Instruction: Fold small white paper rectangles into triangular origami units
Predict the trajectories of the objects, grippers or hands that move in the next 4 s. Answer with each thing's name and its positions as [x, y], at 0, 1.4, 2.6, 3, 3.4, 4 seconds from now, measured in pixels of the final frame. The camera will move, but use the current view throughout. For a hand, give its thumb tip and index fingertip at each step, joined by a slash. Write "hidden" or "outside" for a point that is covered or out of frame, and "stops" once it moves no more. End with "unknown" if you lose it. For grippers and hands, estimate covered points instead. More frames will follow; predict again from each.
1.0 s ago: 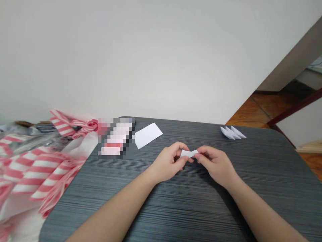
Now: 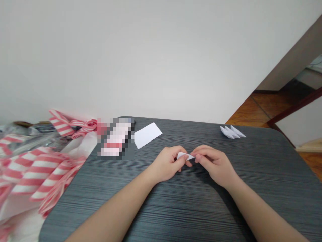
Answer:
small folded white origami paper: [186, 157] [186, 159] [186, 159] [188, 157] [187, 158] [190, 151]

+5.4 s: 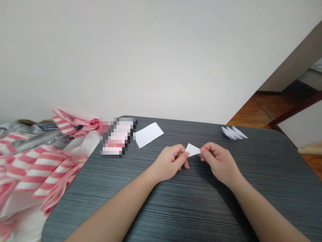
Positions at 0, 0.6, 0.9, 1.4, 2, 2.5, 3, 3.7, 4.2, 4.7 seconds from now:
small folded white origami paper: [192, 150] [195, 156] [194, 163] [194, 155] [192, 151] [192, 151] [191, 152] [191, 152] stops
left hand: [190, 154]/[186, 163] [186, 150]/[192, 154] [189, 160]/[195, 159] [189, 160]/[188, 164] [190, 155]/[184, 164] [190, 154]/[188, 164] [190, 154]/[189, 163] [189, 154]/[188, 162] [190, 155]/[189, 162] [190, 157]/[191, 160]
right hand: [202, 150]/[201, 156] [202, 150]/[200, 148] [197, 155]/[198, 154] [204, 150]/[200, 150] [199, 154]/[200, 149] [200, 153]/[198, 150] [198, 155]/[198, 154] stops

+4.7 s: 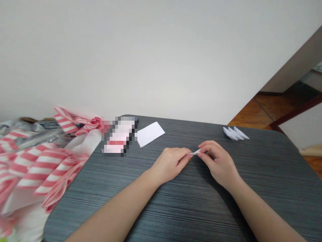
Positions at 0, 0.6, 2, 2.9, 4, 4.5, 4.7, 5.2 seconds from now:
left hand: [191, 157]/[192, 160] [190, 156]/[194, 156] [189, 157]/[195, 155] [187, 156]/[195, 153] [188, 156]/[194, 149] [189, 156]/[196, 152] stops
right hand: [200, 153]/[200, 156] [200, 154]/[202, 153] [203, 153]/[200, 156] [202, 154]/[204, 154] [203, 153]/[199, 153] [202, 153]/[199, 154] [204, 152]/[200, 155] [203, 152]/[202, 147]

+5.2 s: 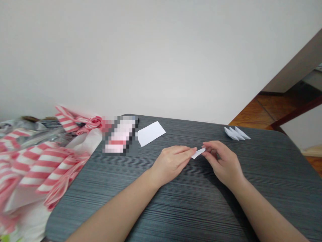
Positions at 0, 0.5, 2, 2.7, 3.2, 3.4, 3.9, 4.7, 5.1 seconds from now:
small folded white origami paper: [198, 153] [197, 154] [199, 151] [197, 154] [199, 153] [198, 153] [195, 154] [190, 159] [190, 159]
left hand: [190, 157]/[198, 152] [191, 157]/[198, 152] [191, 158]/[195, 153] [191, 157]/[198, 153] [191, 158]/[198, 154] [191, 158]/[197, 154] [192, 157]/[193, 160] [195, 160]/[195, 167] [194, 158]/[193, 166]
right hand: [204, 152]/[203, 147] [202, 154]/[200, 155] [206, 154]/[206, 151] [202, 154]/[200, 156] [203, 154]/[202, 143] [202, 154]/[200, 153] [202, 154]/[201, 158] [197, 158]/[197, 163] [198, 159]/[194, 160]

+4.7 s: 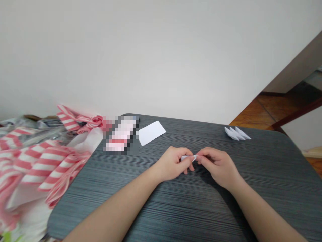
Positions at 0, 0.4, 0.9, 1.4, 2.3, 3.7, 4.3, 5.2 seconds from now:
small folded white origami paper: [190, 158] [189, 158] [188, 162] [190, 160] [192, 161] [194, 155] [195, 150] [193, 159]
left hand: [195, 159]/[194, 166] [193, 158]/[193, 166] [195, 156]/[193, 166] [194, 160]/[193, 168] [193, 159]/[193, 167] [193, 153]/[191, 163] [191, 152]/[190, 161] [193, 155]/[191, 159]
right hand: [197, 157]/[196, 162] [198, 158]/[194, 160] [200, 160]/[193, 164] [197, 157]/[197, 167] [198, 159]/[200, 170] [200, 155]/[201, 166] [204, 150]/[204, 162] [200, 156]/[201, 164]

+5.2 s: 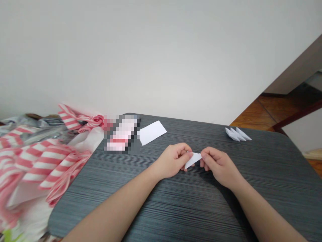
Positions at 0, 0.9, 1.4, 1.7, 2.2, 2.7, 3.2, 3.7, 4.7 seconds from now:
left hand: [194, 155]/[192, 159] [198, 159]/[200, 158] [198, 161]/[200, 161] [199, 160]/[201, 162] [199, 161]/[200, 162] [197, 155]/[200, 156] [199, 161]/[199, 155] [194, 159]/[196, 150] [196, 158]/[195, 147]
right hand: [201, 156]/[202, 165] [198, 159]/[200, 164] [197, 161]/[199, 163] [196, 161]/[198, 164] [195, 162]/[199, 165] [198, 159]/[196, 154] [198, 159]/[192, 154] [202, 155]/[194, 154] [198, 158]/[195, 148]

